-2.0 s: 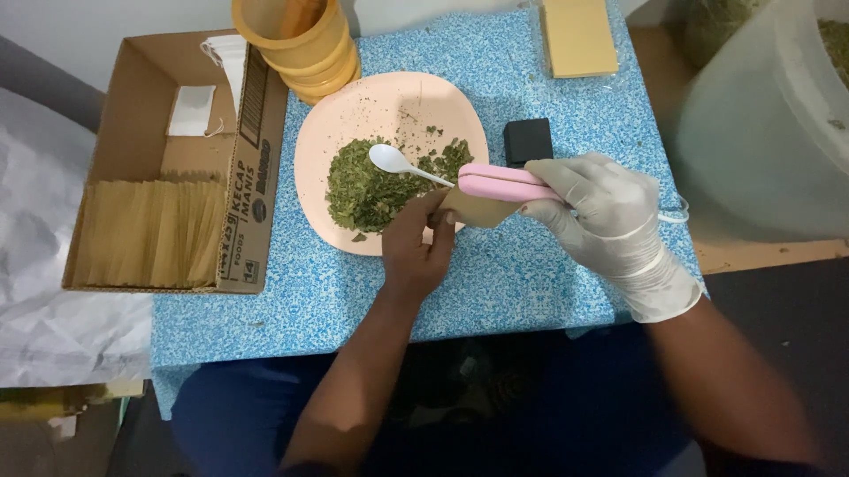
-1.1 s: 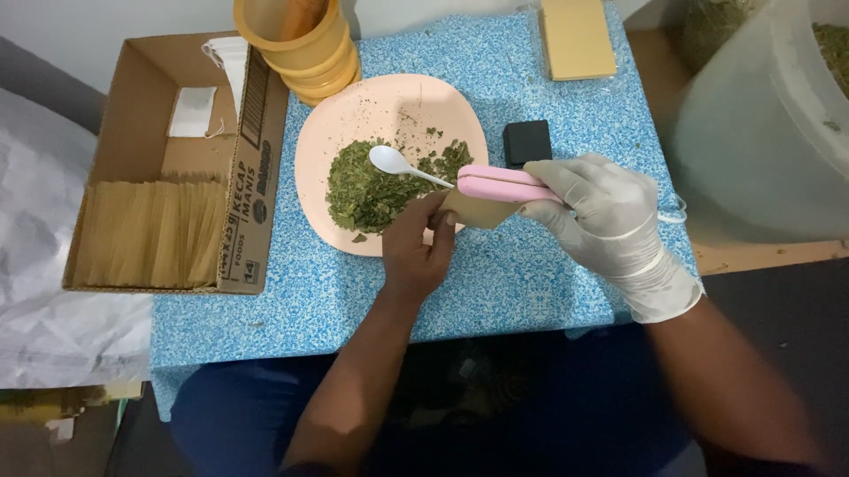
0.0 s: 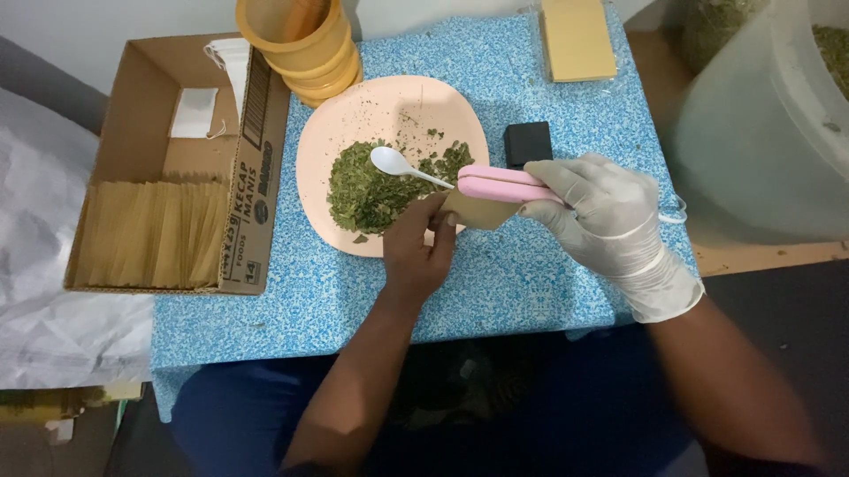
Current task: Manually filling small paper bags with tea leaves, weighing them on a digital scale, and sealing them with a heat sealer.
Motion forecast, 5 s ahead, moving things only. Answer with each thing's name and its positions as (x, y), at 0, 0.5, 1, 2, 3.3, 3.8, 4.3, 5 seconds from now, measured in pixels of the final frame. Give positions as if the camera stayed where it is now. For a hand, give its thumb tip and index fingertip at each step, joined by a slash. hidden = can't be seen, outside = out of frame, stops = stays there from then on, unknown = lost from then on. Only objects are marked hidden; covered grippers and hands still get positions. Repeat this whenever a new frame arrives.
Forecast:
pink heat sealer: (531, 187) (530, 186) (526, 185) (524, 185) (522, 185) (520, 185) (512, 186) (501, 185)
small brown paper bag: (478, 211) (477, 209) (476, 209) (473, 209) (473, 209) (471, 209) (465, 209) (455, 211)
left hand: (452, 212)/(450, 195) (451, 211)/(449, 195) (448, 212)/(445, 195) (448, 211)/(446, 192) (446, 214)/(444, 195) (449, 212)/(446, 194) (442, 214)/(431, 191) (450, 217)/(431, 190)
right hand: (516, 204)/(531, 166) (515, 203)/(531, 166) (513, 203)/(528, 167) (512, 204)/(525, 165) (509, 202)/(523, 164) (508, 203)/(522, 164) (499, 207)/(512, 164) (491, 205)/(504, 167)

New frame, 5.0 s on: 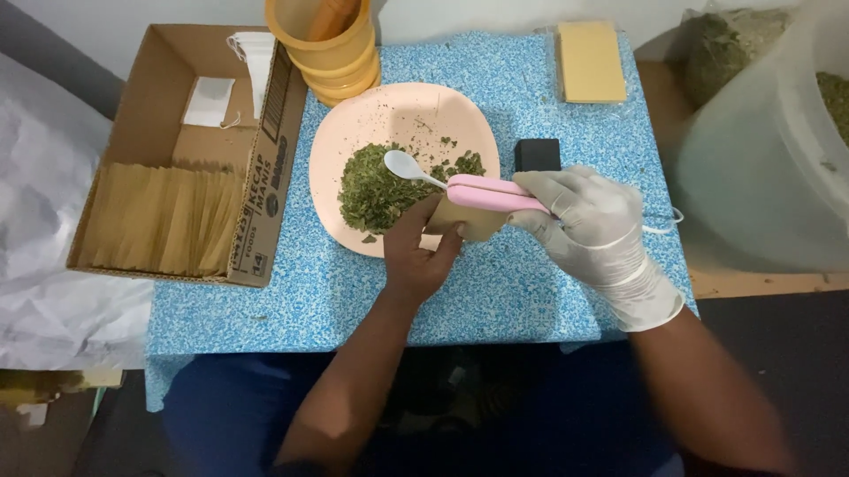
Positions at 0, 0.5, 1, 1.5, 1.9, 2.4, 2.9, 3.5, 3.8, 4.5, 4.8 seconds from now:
pink heat sealer: (520, 197) (517, 197) (517, 198) (517, 199) (525, 197) (617, 151) (623, 167) (630, 179) stops
small brown paper bag: (467, 219) (465, 219) (465, 220) (466, 220) (470, 220) (464, 205) (458, 201) (449, 185) (444, 184) stops
left hand: (461, 224)/(444, 196) (460, 225)/(446, 198) (458, 225)/(448, 198) (461, 226)/(449, 198) (460, 226)/(447, 200) (454, 221)/(435, 193) (445, 215)/(428, 188) (442, 197)/(429, 179) (434, 194)/(424, 177) (411, 158)/(407, 142) (410, 159)/(404, 144)
right hand: (505, 216)/(519, 180) (502, 215)/(517, 178) (501, 214)/(516, 179) (502, 212)/(517, 179) (506, 208)/(522, 167) (601, 156)/(623, 161) (598, 172)/(636, 151) (468, 181)/(480, 147) (459, 180)/(465, 167) (465, 191)/(479, 150) (467, 191)/(480, 149)

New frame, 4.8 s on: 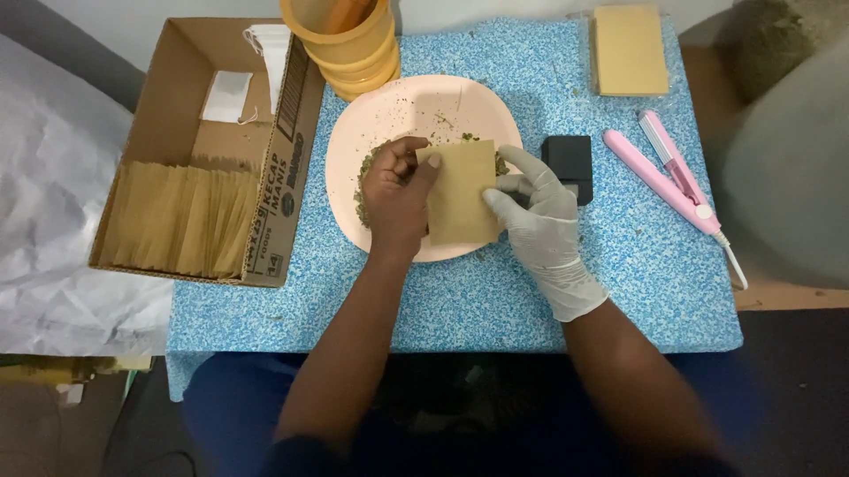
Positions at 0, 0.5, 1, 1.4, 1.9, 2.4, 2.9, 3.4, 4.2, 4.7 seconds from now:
small brown paper bag: (460, 191) (453, 182) (447, 185) (433, 181) (430, 179) (295, 162) (126, 193) (129, 197) (142, 204) (148, 207)
left hand: (430, 159)/(423, 142) (422, 156)/(411, 144) (406, 182)/(407, 136) (380, 166)/(386, 132) (378, 165)/(380, 136) (237, 179)/(222, 155) (86, 240)/(71, 229) (115, 247)/(100, 236) (126, 255)/(113, 248) (137, 258)/(125, 252)
right hand: (489, 193)/(505, 149) (478, 196)/(496, 150) (477, 188)/(491, 142) (463, 176)/(474, 133) (463, 173)/(476, 128) (356, 140)/(340, 93) (180, 135)/(188, 129) (166, 153)/(172, 142) (173, 159)/(133, 148) (175, 156)/(148, 158)

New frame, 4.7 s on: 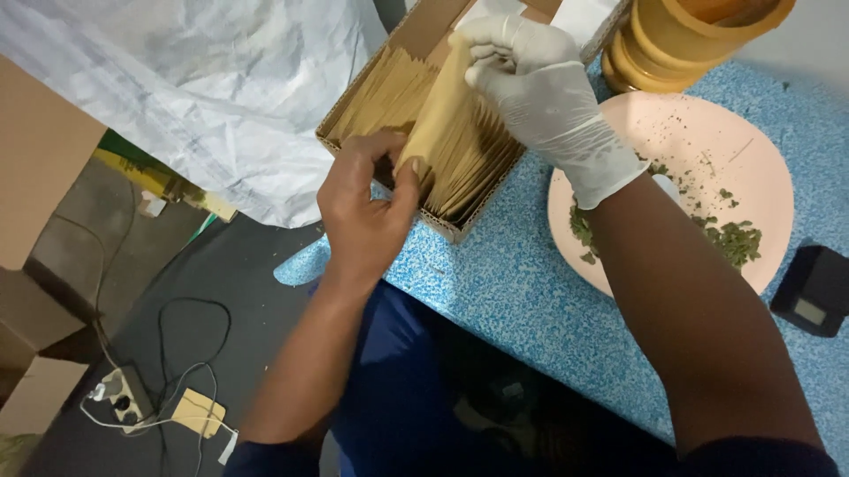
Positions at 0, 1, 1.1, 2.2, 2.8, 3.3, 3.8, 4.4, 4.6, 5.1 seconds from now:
small brown paper bag: (436, 109) (441, 127) (441, 128) (443, 136) (450, 128) (450, 132) hidden hidden hidden hidden
left hand: (410, 159)/(404, 148) (413, 169)/(420, 144) (414, 169)/(418, 144) (414, 172)/(428, 159) (419, 158)/(428, 148) (421, 164)/(429, 159) (425, 157)/(434, 148) (427, 164)/(435, 164) (437, 171)/(436, 158) (434, 173)/(435, 161)
right hand: (478, 66)/(456, 56) (474, 85)/(438, 71) (478, 97)/(430, 80) (456, 158)/(432, 115) (493, 85)/(460, 94) (496, 89)/(461, 102) (454, 139)/(435, 102) (444, 193)/(430, 113) (443, 194)/(431, 112) (439, 197)/(436, 109)

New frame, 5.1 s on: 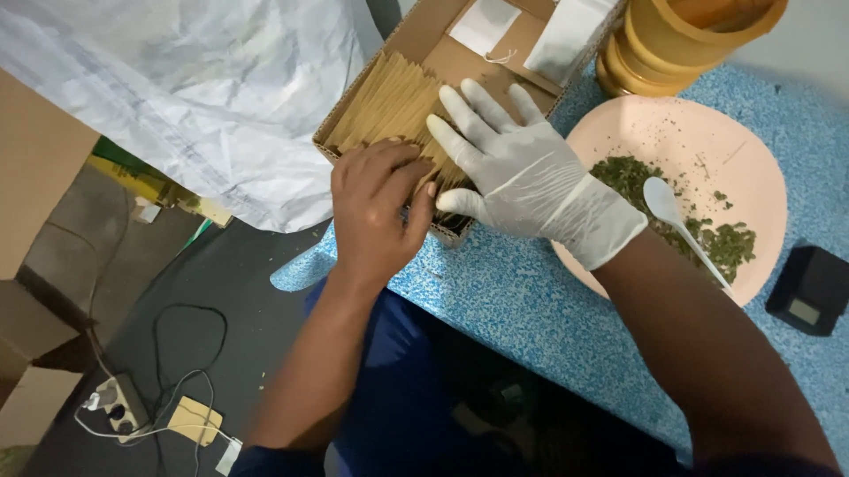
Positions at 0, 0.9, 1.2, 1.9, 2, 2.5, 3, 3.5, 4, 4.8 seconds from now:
left hand: (431, 180)/(432, 168) (442, 194)/(436, 151) (442, 193)/(436, 151) (445, 192)/(438, 158) stops
right hand: (436, 204)/(432, 116) (434, 88)/(445, 63) (431, 80)/(446, 81) (432, 81)/(445, 63) (431, 86)/(442, 60) (428, 97)/(443, 77) (413, 85)/(427, 71) (407, 66)/(416, 67) (401, 21)/(423, 62) (373, 23)/(387, 13)

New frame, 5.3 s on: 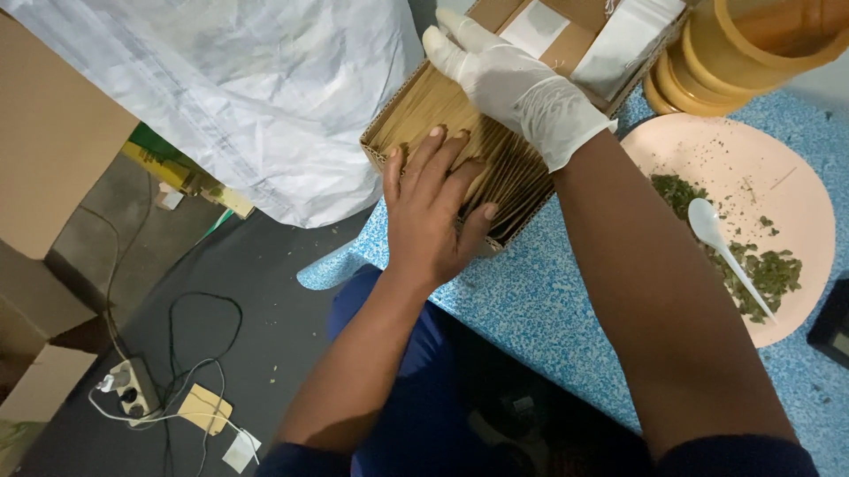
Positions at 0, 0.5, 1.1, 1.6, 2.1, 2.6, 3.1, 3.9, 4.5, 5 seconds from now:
left hand: (494, 201)/(483, 166) (496, 205)/(481, 160) (729, 243)/(753, 210) (755, 234)/(767, 208) (758, 248)/(770, 233) (760, 250)/(770, 233) (761, 249)/(771, 235) (755, 249)/(766, 233) stops
right hand: (441, 47)/(440, 17) (616, 88)/(604, 47) (824, 267)/(840, 250) (784, 281)/(793, 264) (784, 291)/(794, 273) stops

